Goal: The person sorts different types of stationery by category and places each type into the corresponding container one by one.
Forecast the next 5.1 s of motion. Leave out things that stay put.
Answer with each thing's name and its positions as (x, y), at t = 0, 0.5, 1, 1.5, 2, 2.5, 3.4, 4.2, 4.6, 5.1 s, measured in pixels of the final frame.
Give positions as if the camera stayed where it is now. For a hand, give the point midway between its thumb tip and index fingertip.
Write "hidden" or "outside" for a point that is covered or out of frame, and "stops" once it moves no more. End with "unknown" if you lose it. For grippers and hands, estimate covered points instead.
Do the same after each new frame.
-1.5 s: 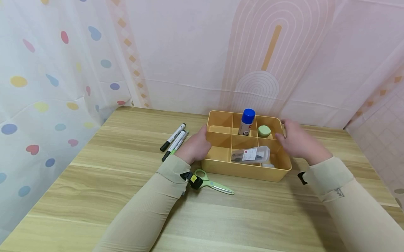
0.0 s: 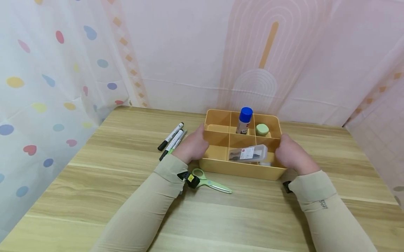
left hand: (196, 133) (196, 135) (191, 130) (187, 145) (188, 165) (190, 178) stops

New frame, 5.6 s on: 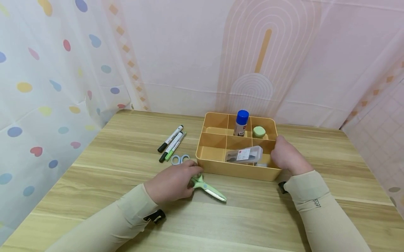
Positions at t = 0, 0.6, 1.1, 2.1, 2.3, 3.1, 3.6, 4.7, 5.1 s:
light green scissors: (204, 185) (205, 182) (204, 172) (202, 153) (202, 152) (201, 150) (201, 150) (203, 149) (205, 149)
left hand: (190, 179) (190, 177) (187, 167) (185, 150) (185, 149) (182, 149) (183, 149) (189, 146) (191, 148)

